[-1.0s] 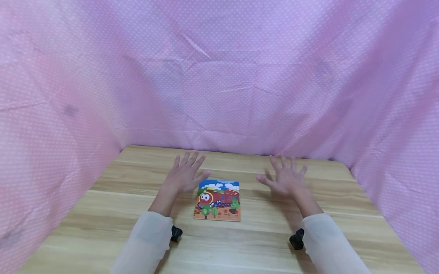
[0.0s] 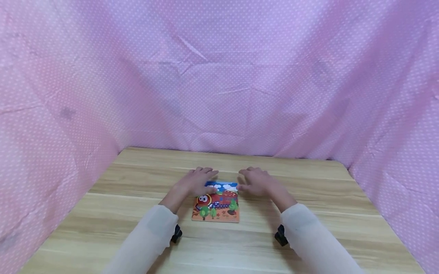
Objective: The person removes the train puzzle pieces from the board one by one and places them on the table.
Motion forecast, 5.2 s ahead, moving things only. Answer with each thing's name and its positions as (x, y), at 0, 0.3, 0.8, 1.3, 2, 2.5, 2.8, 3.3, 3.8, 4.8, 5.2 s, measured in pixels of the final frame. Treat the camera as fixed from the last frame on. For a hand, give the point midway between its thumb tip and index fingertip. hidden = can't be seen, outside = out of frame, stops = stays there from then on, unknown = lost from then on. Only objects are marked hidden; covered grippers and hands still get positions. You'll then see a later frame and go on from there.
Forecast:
puzzle piece with white cloud and red train roof: (230, 190) (230, 190) (230, 190) (229, 190) (229, 190) (229, 190) (229, 190) (231, 187) (253, 177) (291, 177) (292, 179)
left hand: (216, 182) (216, 189) (215, 192) stops
right hand: (236, 181) (229, 186) (227, 192) (227, 192) (227, 193) (227, 192) (227, 192) (232, 184) (256, 173) (294, 174) (296, 175)

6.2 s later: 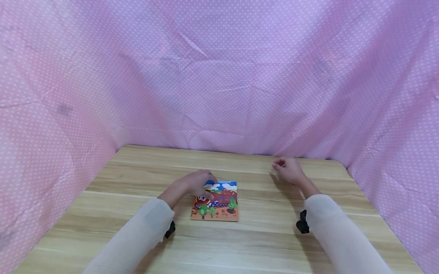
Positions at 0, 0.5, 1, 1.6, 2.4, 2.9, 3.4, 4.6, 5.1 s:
puzzle piece with blue sky and white clouds: (217, 187) (217, 187) (217, 187) (218, 187) (217, 186) (230, 183) (252, 176) (276, 174) (276, 176)
right hand: (273, 166) (243, 174) (223, 190) (221, 194) (222, 191) (237, 185) (260, 179) (283, 176) (283, 178)

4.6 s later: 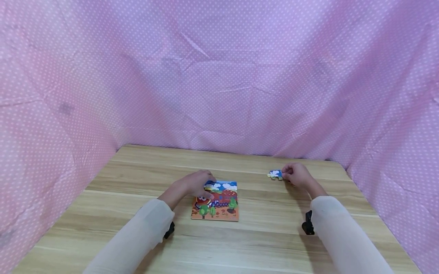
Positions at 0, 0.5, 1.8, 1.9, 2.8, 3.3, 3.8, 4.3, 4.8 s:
left hand: (213, 191) (214, 191) (207, 187) (205, 186) (199, 183) stops
right hand: (283, 176) (283, 178) (244, 173) (240, 173) (205, 182) (201, 185) stops

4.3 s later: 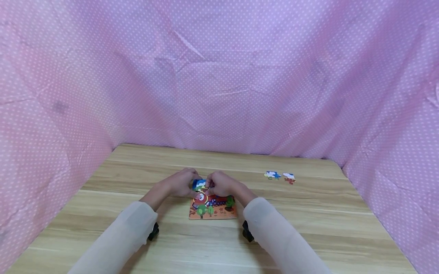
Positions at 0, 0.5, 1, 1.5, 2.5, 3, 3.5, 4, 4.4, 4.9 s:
puzzle piece with blue sky corner and green hill: (200, 185) (200, 186) (204, 185) (221, 179) (255, 172) (257, 173) stops
right hand: (204, 193) (204, 193) (209, 191) (224, 185) (258, 176) (260, 177) (260, 176) (242, 182) (227, 196) (222, 203)

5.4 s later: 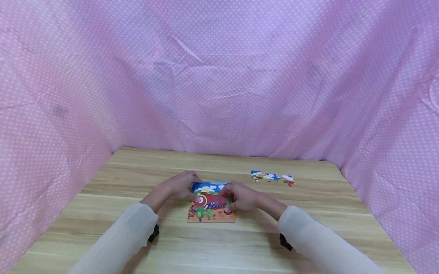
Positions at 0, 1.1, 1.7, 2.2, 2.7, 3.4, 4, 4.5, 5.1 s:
puzzle piece with red carriage and green treetop: (225, 201) (225, 202) (225, 202) (226, 199) (226, 195) (262, 188) (293, 191) (295, 194) (295, 195)
right hand: (219, 204) (219, 207) (217, 206) (218, 201) (221, 192) (263, 183) (293, 186) (296, 190) (295, 193)

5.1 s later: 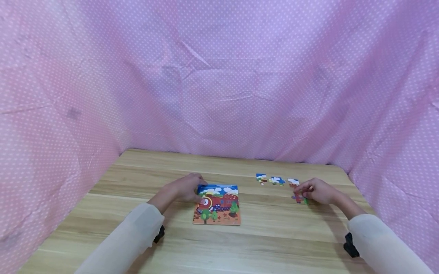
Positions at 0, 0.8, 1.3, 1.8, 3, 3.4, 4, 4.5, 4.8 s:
puzzle piece with red carriage and green treetop: (300, 198) (305, 209) stops
puzzle piece with red train body and blue wheels: (217, 204) (217, 204) (217, 204) (217, 204) (216, 214) (215, 213) (216, 214) (222, 213) (231, 206)
right hand: (301, 196) (279, 189) (246, 198) (223, 208) (214, 211) (214, 211) (216, 207) (224, 200) (233, 195)

